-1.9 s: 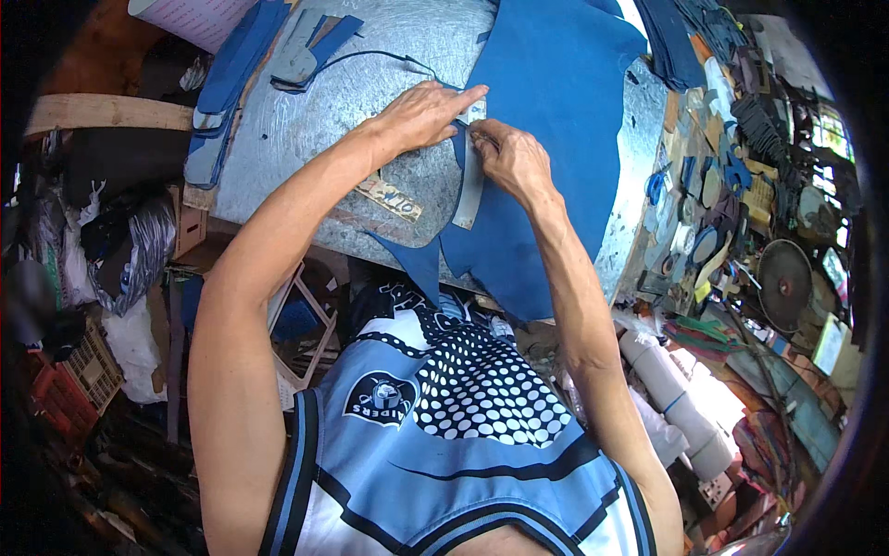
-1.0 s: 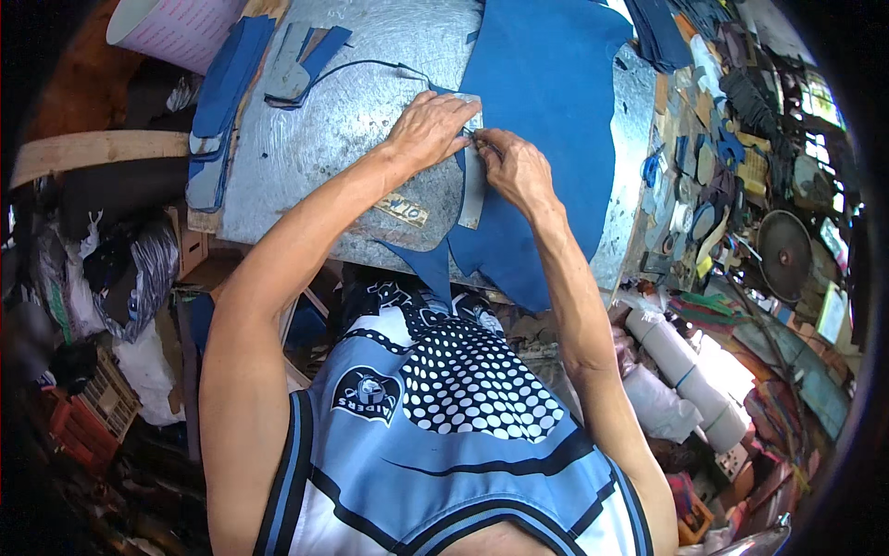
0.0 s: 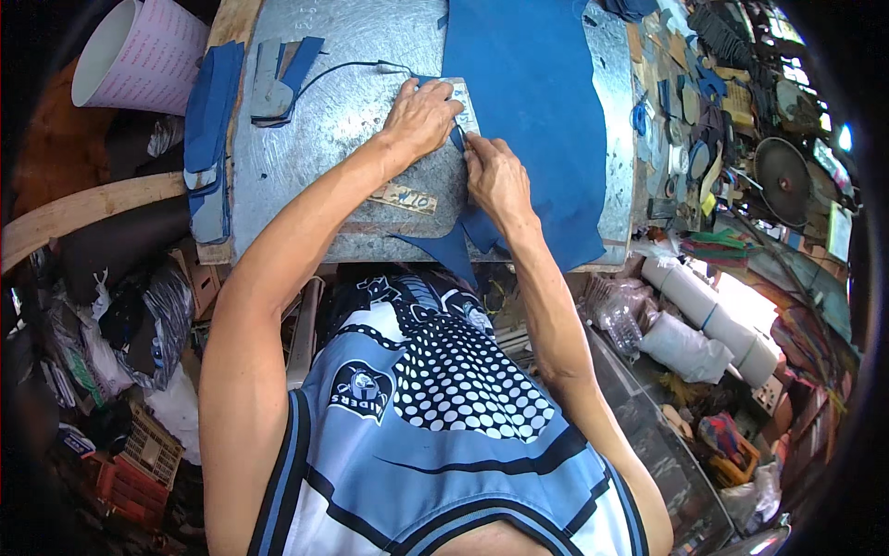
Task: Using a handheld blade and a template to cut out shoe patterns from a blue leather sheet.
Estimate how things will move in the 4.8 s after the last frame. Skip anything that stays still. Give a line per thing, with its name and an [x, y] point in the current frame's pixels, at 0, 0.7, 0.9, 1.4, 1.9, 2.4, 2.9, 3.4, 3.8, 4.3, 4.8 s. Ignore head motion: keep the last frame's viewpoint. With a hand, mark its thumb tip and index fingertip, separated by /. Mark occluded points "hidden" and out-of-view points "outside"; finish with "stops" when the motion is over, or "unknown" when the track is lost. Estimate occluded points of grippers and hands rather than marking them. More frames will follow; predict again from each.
handheld cutting blade: [468, 145] [476, 214] [472, 234] [475, 239] [492, 217] [501, 215] [520, 148] [443, 79] stops
long curved shoe template: [468, 125] [472, 147] [473, 148] [473, 147] [469, 148] [464, 146] [464, 146] [469, 145] [474, 149] stops
left hand: [450, 121]/[456, 106] [465, 172]/[457, 112] [465, 180]/[458, 110] [464, 182]/[458, 116] [458, 197]/[453, 122] [454, 197]/[453, 122] [461, 179]/[455, 129] [466, 185]/[460, 133] stops
right hand: [473, 153]/[471, 137] [473, 214]/[478, 196] [469, 229]/[476, 213] [475, 235]/[478, 219] [500, 221]/[486, 205] [512, 220]/[501, 207] [520, 156]/[511, 143] [453, 77]/[432, 77] [453, 78]/[433, 78] [449, 75]/[432, 79] [457, 78]/[437, 80]

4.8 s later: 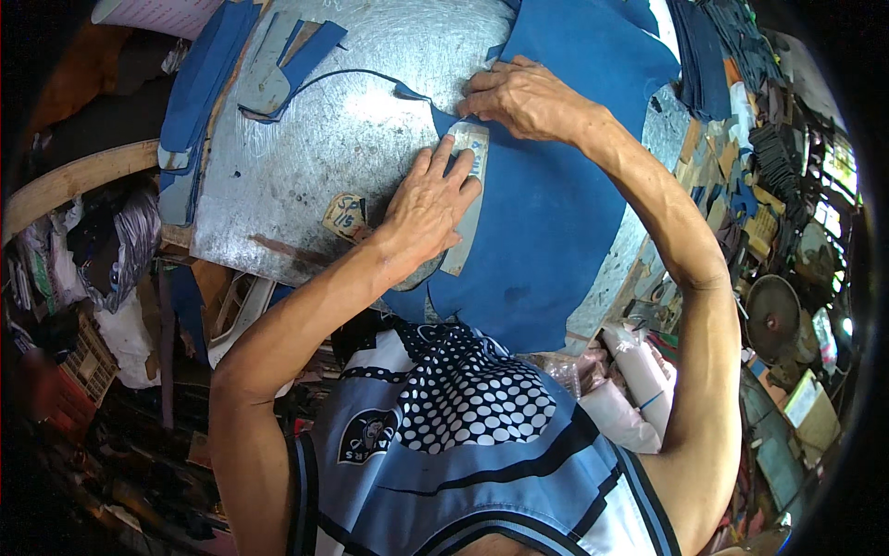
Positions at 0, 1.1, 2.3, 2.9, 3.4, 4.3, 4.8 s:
handheld cutting blade: [467, 115] [460, 121] [474, 116] [479, 120] [485, 125] [508, 135] [533, 141]
right hand: [487, 116]/[464, 109] [480, 118]/[461, 116] [493, 112]/[473, 106] [496, 122]/[477, 110] [501, 126]/[485, 113] [522, 144]/[510, 128] [530, 139]/[530, 119]

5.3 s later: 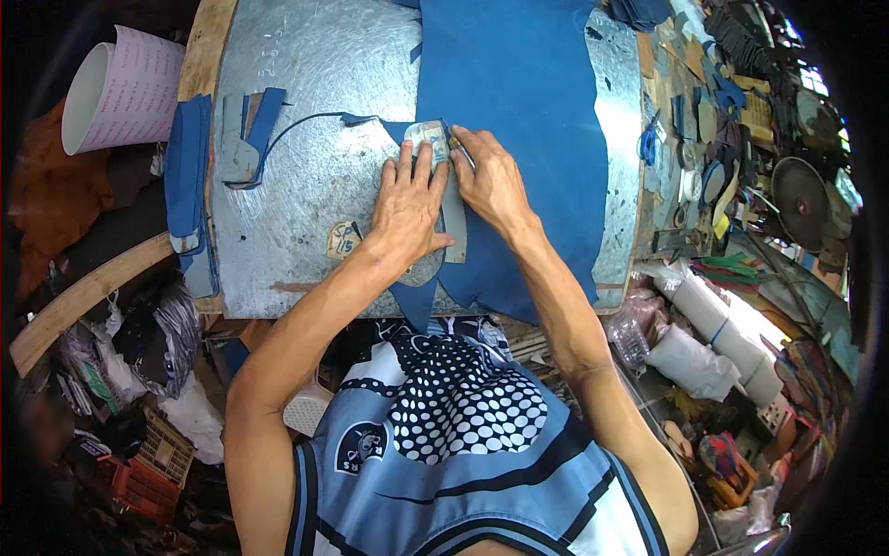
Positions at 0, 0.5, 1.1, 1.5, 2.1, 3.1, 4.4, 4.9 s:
handheld cutting blade: [461, 150] [456, 155] [475, 263] [469, 289] [504, 276] [445, 189] [528, 170] [542, 175]
long curved shoe template: [450, 192] [454, 196] [454, 190] [456, 190] [450, 187] [436, 177] [508, 152] [521, 153]
curved blue leather strip: hidden hidden hidden hidden hidden hidden [439, 170] [171, 203]
left hand: [446, 239]/[442, 160] [450, 237]/[440, 158] [448, 231]/[441, 154] [448, 227]/[441, 152] [443, 225]/[438, 175] [427, 273]/[419, 260] [415, 101]/[405, 92] [189, 196]/[192, 193]
right hand: [459, 153]/[459, 130] [461, 155]/[459, 134] [473, 265]/[478, 243] [464, 292]/[475, 274] [501, 283]/[503, 259] [434, 210]/[450, 160] [510, 177]/[525, 152] [522, 181]/[539, 158]

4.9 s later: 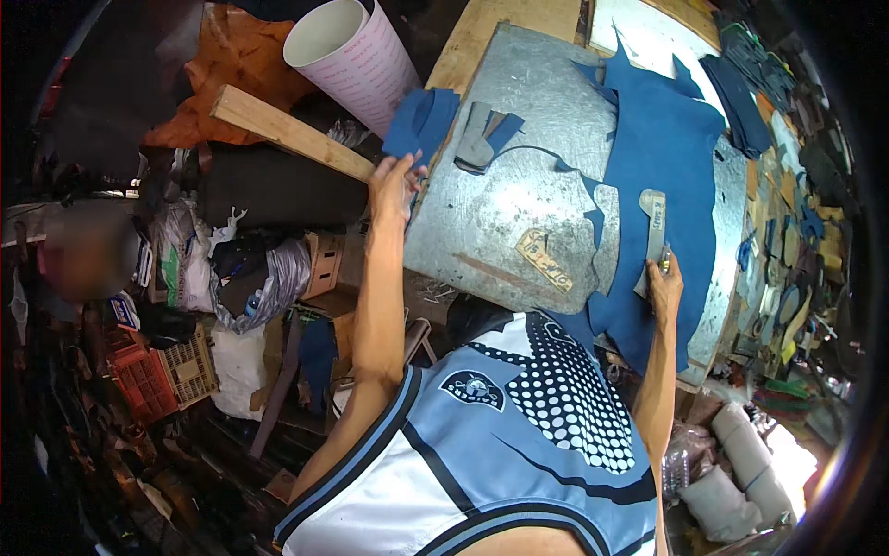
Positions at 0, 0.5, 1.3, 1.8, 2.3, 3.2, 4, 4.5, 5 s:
handheld cutting blade: [665, 260] [667, 265] [665, 265] [663, 263] [660, 261] [692, 267] [703, 343] [683, 373] [650, 345]
long curved shoe template: [654, 239] [657, 242] [659, 240] [656, 237] [652, 236] [692, 236] [710, 304] [683, 342] [651, 310]
large blue leather sheet: [664, 178] [664, 178] [664, 178] [664, 178] [664, 178] [664, 178] [664, 178] [646, 215] [622, 203]
curved blue leather strip: [404, 146] [404, 149] [413, 146] [419, 143] [419, 136] [435, 135] stops
left hand: [415, 153]/[414, 154] [410, 165]/[409, 158] [410, 170]/[398, 161] [430, 176]/[400, 141] [415, 160]/[384, 125] [577, 320]/[599, 288] [523, 257]/[534, 245] [599, 119]/[584, 104] [610, 68]/[604, 61]
right hand: [651, 260]/[665, 248] [653, 262]/[668, 251] [653, 261]/[667, 250] [651, 259]/[667, 249] [648, 257]/[663, 246] [692, 241]/[691, 237] [704, 324]/[701, 325] [677, 367]/[680, 362] [643, 337]/[642, 337]

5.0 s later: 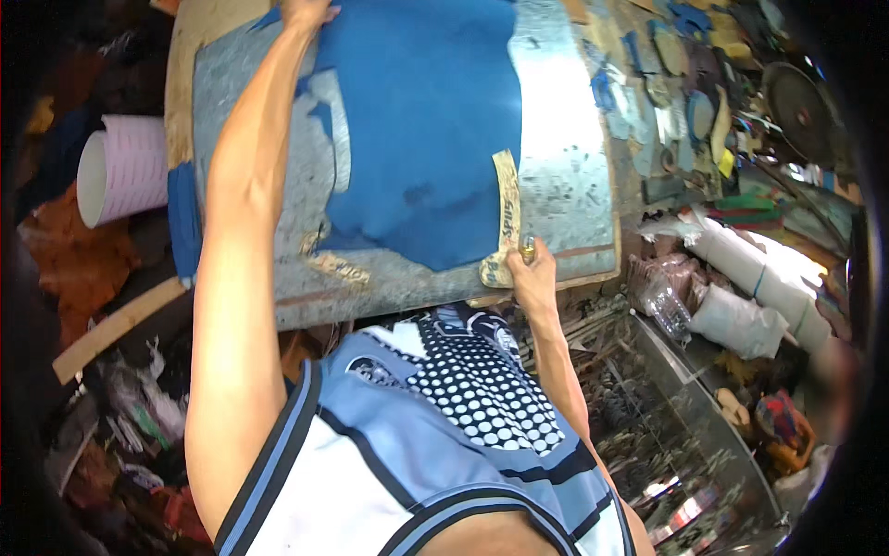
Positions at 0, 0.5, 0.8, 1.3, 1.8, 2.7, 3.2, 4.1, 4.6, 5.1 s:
handheld cutting blade: [528, 254] [522, 259] [518, 247] [522, 252] [561, 245] [427, 190] [437, 197] [555, 240] [451, 233] [456, 237]
long curved shoe template: [508, 215] [510, 196] [497, 187] [500, 197] [531, 205] [397, 166] [393, 163] [415, 181] stops
large blue leather sheet: [421, 118] [419, 107] [414, 114] [426, 127] [437, 132] [447, 130] stops
short tan template marked SP 15: [335, 265] [335, 265] [335, 265] [335, 265] [335, 265] [275, 289] [260, 298] stops
left hand: outside [338, 203]/[309, 174] [320, 230]/[311, 207] [363, 190]/[344, 160] [470, 238]/[444, 194] [306, 270]/[304, 255] [391, 165]/[371, 120] [411, 183]/[388, 139] stops
right hand: [513, 251]/[516, 248] [507, 233]/[508, 232] [500, 223]/[502, 223] [506, 233]/[508, 233] [540, 238]/[542, 235] [413, 199]/[421, 175] [435, 203]/[439, 175] [539, 238]/[549, 217] [443, 235]/[438, 206] [441, 239]/[439, 205]

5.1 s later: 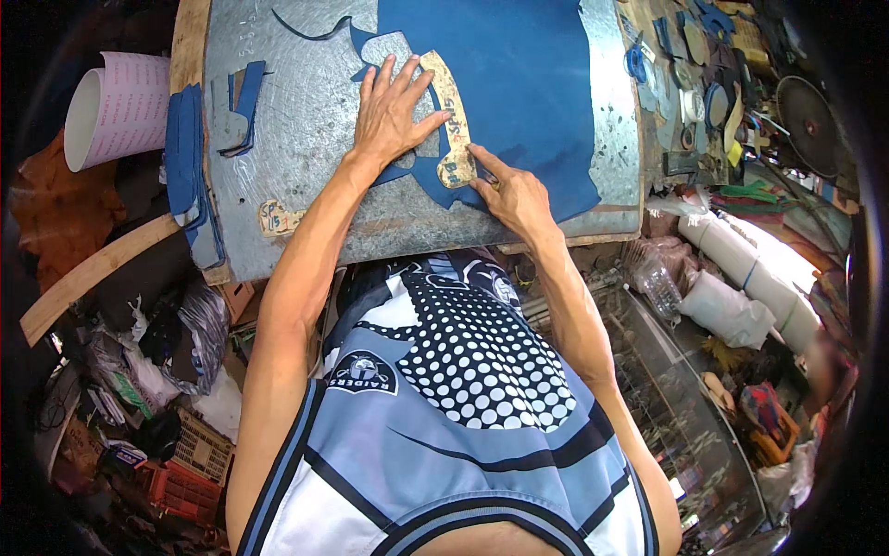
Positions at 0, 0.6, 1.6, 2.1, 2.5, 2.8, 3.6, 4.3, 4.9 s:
handheld cutting blade: [492, 181] [493, 187] [513, 182] [438, 78] [442, 81] [451, 87] [443, 92] [474, 176] [471, 182]
long curved shoe template: [453, 118] [452, 117] [451, 127] [463, 153] [466, 158] [471, 163] [465, 163] [471, 128] [471, 130]
left hand: [447, 116]/[429, 73] [451, 124]/[433, 82] [453, 112]/[439, 82] [530, 81]/[474, 67] [533, 89]/[478, 68] [502, 89]/[447, 94] [501, 81]/[475, 69] [449, 163]/[468, 110] [454, 155]/[470, 110]
right hand: [476, 182]/[476, 147] [479, 186]/[477, 152] [525, 195]/[518, 168] [442, 85]/[438, 72] [446, 89]/[441, 75] [443, 90]/[440, 79] [456, 103]/[457, 91] [473, 177]/[478, 161] [471, 183]/[477, 168]

